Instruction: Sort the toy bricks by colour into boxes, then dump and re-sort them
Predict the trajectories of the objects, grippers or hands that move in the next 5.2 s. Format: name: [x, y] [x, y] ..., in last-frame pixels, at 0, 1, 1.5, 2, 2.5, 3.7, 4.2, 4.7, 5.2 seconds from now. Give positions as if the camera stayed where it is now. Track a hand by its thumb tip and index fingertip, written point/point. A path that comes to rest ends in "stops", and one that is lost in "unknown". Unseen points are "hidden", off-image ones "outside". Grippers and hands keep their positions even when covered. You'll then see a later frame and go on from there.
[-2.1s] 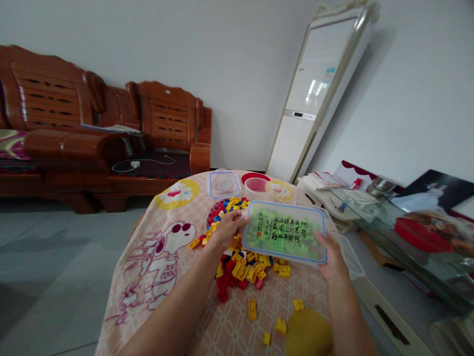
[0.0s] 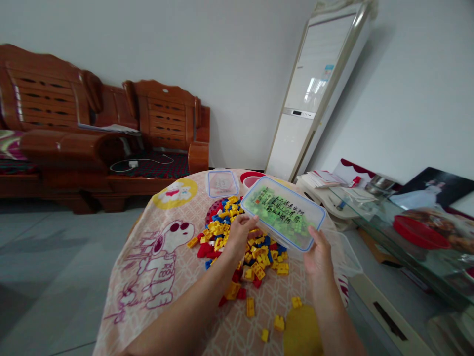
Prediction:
clear plastic box with white sticker: [283, 218] [273, 224] [276, 227] [275, 227] [284, 226] hidden [289, 215] [277, 212] [271, 211]
blue-rimmed lid with Chinese writing: [283, 212] [273, 219] [277, 220] [275, 219] [265, 216] [221, 180] stops
bunch of lime green toy bricks: [281, 215] [274, 222] [276, 226] [275, 227] [282, 225] hidden [282, 216] [267, 214] [255, 223]
left hand: [258, 215]/[252, 215] [247, 209]/[248, 208] [241, 206]/[246, 208] [240, 205]/[243, 206] [228, 199]/[231, 200] [218, 194]/[223, 187] [226, 212]/[226, 208] stops
right hand: [310, 227]/[309, 217] [305, 227]/[304, 229] [318, 226]/[312, 219] [309, 228]/[305, 222] [317, 227]/[314, 223] unknown

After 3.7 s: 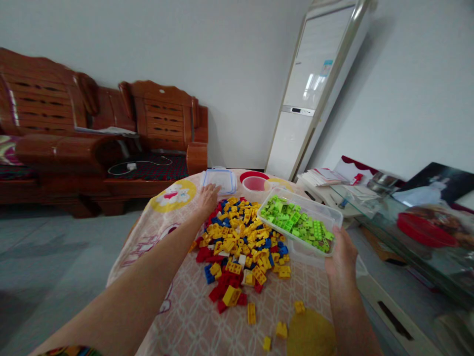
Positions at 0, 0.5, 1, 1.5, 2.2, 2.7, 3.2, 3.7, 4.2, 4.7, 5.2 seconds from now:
clear plastic box with white sticker: hidden [289, 217] [277, 214] [270, 213] [277, 222] [343, 240] [380, 320] [341, 301] [332, 296] [319, 293] [319, 293]
bunch of lime green toy bricks: hidden [282, 217] [267, 216] [254, 225] [246, 231] [246, 231] [246, 231] [246, 231] [246, 231] [248, 240] [247, 239]
pile of yellow, red and blue toy bricks: [241, 246] [241, 246] [241, 246] [241, 246] [241, 246] [241, 246] [241, 246] [241, 246] [241, 246] [240, 258] [239, 260]
left hand: [216, 196]/[222, 188] [225, 215]/[225, 209] [226, 215]/[227, 210] [222, 213]/[228, 210] [222, 212]/[228, 210] [222, 213]/[227, 210] [222, 214]/[227, 211] [222, 214]/[227, 211] [221, 213]/[226, 210] [267, 235]/[263, 225] [236, 251]/[237, 246]

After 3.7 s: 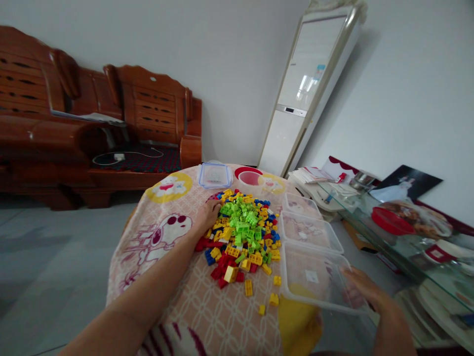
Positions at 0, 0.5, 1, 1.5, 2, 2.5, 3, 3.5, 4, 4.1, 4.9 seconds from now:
clear plastic box with white sticker: [322, 278] [315, 275] [305, 273] stops
bunch of lime green toy bricks: [242, 220] [242, 220] [244, 228] [243, 227] [245, 228] [243, 238] [245, 241] stops
left hand: [219, 205]/[223, 203] [218, 205]/[222, 202] [261, 224]/[257, 216] [234, 237]/[235, 233] [254, 254]/[261, 241] [246, 238]/[251, 225] [257, 220]/[266, 212] [211, 196]/[207, 202] [239, 202]/[234, 207] [244, 202]/[240, 205] [246, 310]/[272, 290]
right hand: [339, 268]/[337, 271] [334, 262]/[332, 273] [314, 237]/[316, 234] [311, 239]/[311, 238] stops

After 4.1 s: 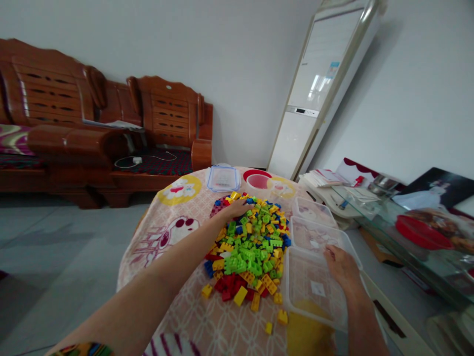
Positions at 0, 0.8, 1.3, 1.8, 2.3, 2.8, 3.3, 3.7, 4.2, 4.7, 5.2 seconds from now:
bunch of lime green toy bricks: [250, 248] [250, 249] [253, 238] [260, 237] [257, 231] [265, 233] [261, 234] [262, 231] [257, 225] [255, 223] [251, 216]
pile of yellow, red and blue toy bricks: [245, 248] [244, 244] [246, 243] [247, 244] [248, 244] [251, 244] [250, 244] [250, 242] [248, 237] [248, 227] [249, 230]
left hand: [252, 205]/[249, 208] [252, 325]/[280, 306] [259, 248]/[279, 242] [233, 228]/[234, 201] [212, 265]/[220, 222] [237, 220]/[245, 200] [251, 195]/[249, 196] [262, 199]/[260, 202] [278, 338]/[283, 343] [274, 275]/[273, 275] [272, 225]/[276, 224]

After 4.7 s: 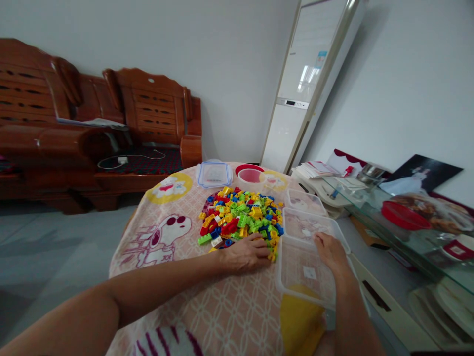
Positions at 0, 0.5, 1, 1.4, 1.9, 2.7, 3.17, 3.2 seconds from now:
left hand: [267, 264]/[267, 264] [263, 217]/[267, 216] [224, 262]/[223, 226] [235, 240]/[236, 216] [222, 196]/[223, 191] [215, 199]/[216, 197] stops
right hand: [316, 236]/[313, 238] [316, 236]/[313, 239] [315, 236]/[313, 238] [315, 237]/[312, 239] [320, 233]/[317, 230] [293, 206]/[291, 206] unknown

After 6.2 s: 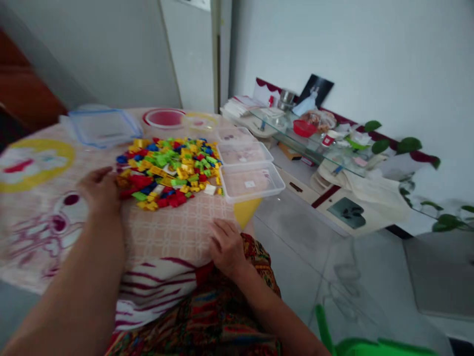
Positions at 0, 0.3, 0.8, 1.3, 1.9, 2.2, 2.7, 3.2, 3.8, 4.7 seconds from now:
small lime green toy brick: hidden hidden hidden hidden hidden hidden hidden [212, 178] [214, 182] [200, 192]
left hand: [117, 175]/[112, 172] [117, 174]/[118, 169] [120, 176]/[121, 170] [118, 174]/[118, 167] [128, 174]/[136, 171] [174, 183]/[175, 180] [168, 180]/[169, 179] [207, 186]/[211, 184] [210, 189]/[214, 181] [192, 198]/[202, 187]
right hand: [211, 239]/[206, 226] [226, 218]/[218, 206] [227, 198]/[229, 199] [213, 210]/[216, 219] [214, 211]/[219, 219] [214, 211]/[219, 220] [216, 210]/[219, 219] [217, 210]/[219, 219] [217, 210]/[220, 219] [215, 207]/[213, 193]

